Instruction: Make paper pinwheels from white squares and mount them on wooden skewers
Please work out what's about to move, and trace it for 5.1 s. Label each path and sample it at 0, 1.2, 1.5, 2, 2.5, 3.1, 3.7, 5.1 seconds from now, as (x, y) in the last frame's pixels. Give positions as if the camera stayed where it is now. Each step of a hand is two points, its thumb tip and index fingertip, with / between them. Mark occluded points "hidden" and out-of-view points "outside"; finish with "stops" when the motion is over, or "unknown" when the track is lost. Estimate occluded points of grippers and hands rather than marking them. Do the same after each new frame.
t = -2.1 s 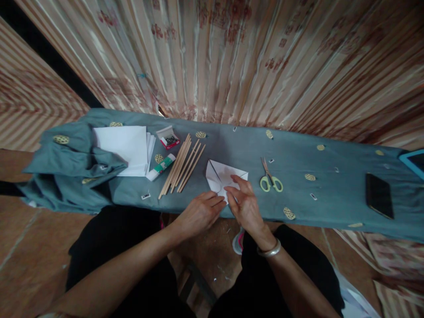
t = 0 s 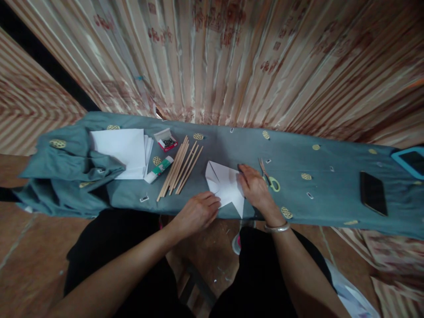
right hand: (240, 175)/(238, 166) (248, 187)/(245, 184) (244, 198)/(235, 193) (240, 207)/(236, 204) (230, 195)/(229, 197) (228, 193)/(229, 195) (228, 193)/(229, 195) (228, 192)/(221, 193)

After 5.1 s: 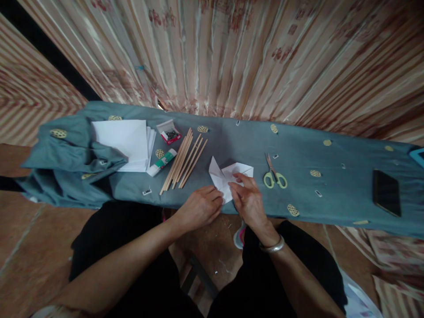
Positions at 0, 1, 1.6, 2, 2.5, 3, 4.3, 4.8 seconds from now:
left hand: (221, 206)/(220, 206) (226, 207)/(231, 197) (229, 204)/(231, 196) (231, 202)/(231, 195) (230, 201)/(231, 195) (217, 194)/(224, 190) (222, 208)/(223, 208) (219, 207)/(222, 206)
right hand: (232, 187)/(225, 187) (235, 195)/(225, 184) (229, 189)/(224, 186) (232, 190)/(224, 183) (249, 175)/(244, 163) (251, 175)/(249, 165) (257, 198)/(246, 190) (254, 205)/(242, 199)

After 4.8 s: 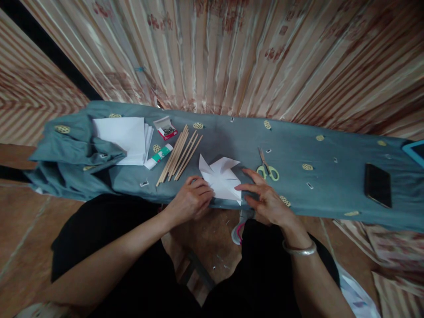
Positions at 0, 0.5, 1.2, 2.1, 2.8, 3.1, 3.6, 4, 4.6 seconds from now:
white paper pinwheel: (220, 178) (219, 178) (215, 175) (215, 175) (216, 174) (215, 173) (215, 174) (215, 172) (207, 173)
left hand: (212, 197)/(215, 197) (213, 200)/(216, 199) (213, 201)/(216, 198) (213, 200)/(216, 198) (211, 196)/(214, 196) (210, 192)/(214, 192) (197, 171)/(199, 168) (205, 175)/(210, 175) (204, 170)/(208, 171)
right hand: (246, 196)/(234, 190) (233, 189)/(229, 189) (222, 180)/(221, 183) (223, 180)/(220, 180) (227, 192)/(217, 181) (224, 188)/(216, 182) (224, 184)/(217, 182) (219, 181)/(214, 180) (218, 186)/(208, 175)

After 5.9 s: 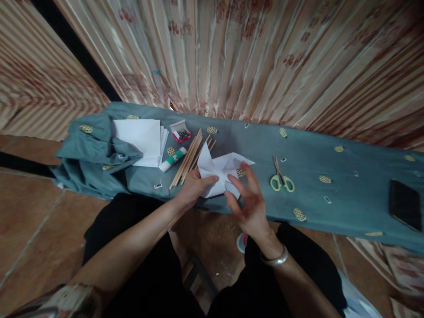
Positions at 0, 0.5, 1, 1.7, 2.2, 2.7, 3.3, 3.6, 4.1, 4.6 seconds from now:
white paper pinwheel: (221, 174) (228, 177) stops
left hand: (222, 177)/(219, 170) (228, 183)/(224, 177) (230, 182)/(229, 178) (230, 183)/(227, 177) (230, 181)/(226, 177) (230, 186)/(227, 179) (231, 186)/(227, 179) (229, 183)/(225, 178) stops
right hand: (229, 193)/(227, 177) (230, 185)/(229, 183) (229, 182)/(232, 182) (229, 181)/(231, 181) (228, 182)/(230, 182) (227, 182)/(230, 185) (229, 184)/(231, 185) (227, 183)/(230, 185) (229, 180)/(231, 180) (229, 182)/(230, 180)

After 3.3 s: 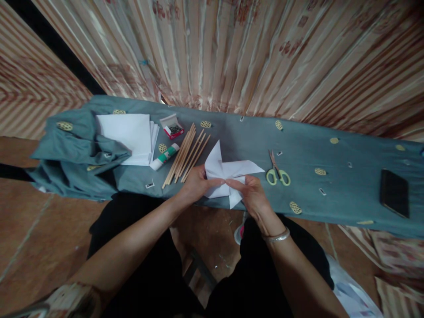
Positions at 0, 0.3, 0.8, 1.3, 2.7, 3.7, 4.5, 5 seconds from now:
white paper pinwheel: (225, 176) (224, 176) (224, 175) (224, 173) (202, 161) (113, 110) (116, 103) (118, 100)
left hand: (226, 182)/(222, 175) (224, 180)/(220, 174) (225, 180)/(221, 176) (224, 178)/(220, 173) (200, 163)/(196, 157) (112, 110)/(112, 112) (116, 103)/(117, 106) (118, 100)/(115, 100)
right hand: (224, 181)/(227, 182) (222, 180)/(225, 182) (224, 177)/(225, 177) (224, 179)/(225, 176) (234, 163)/(232, 164) (170, 130)/(168, 131) (166, 129)/(161, 123) (173, 130)/(173, 130)

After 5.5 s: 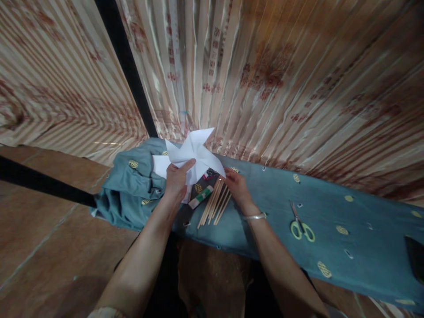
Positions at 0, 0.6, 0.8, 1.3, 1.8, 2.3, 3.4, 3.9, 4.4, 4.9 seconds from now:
white paper pinwheel: (195, 158) (238, 182) (243, 184) (258, 196) (264, 200) (262, 200) (260, 200) (262, 202) stops
left hand: (200, 160)/(193, 157) (240, 185)/(235, 182) (247, 188)/(239, 184) (260, 201)/(256, 195) (268, 205)/(262, 200) (267, 206)/(261, 201) (268, 209)/(263, 202) (269, 211)/(263, 202) (269, 212)/(263, 206) (265, 210)/(259, 206)

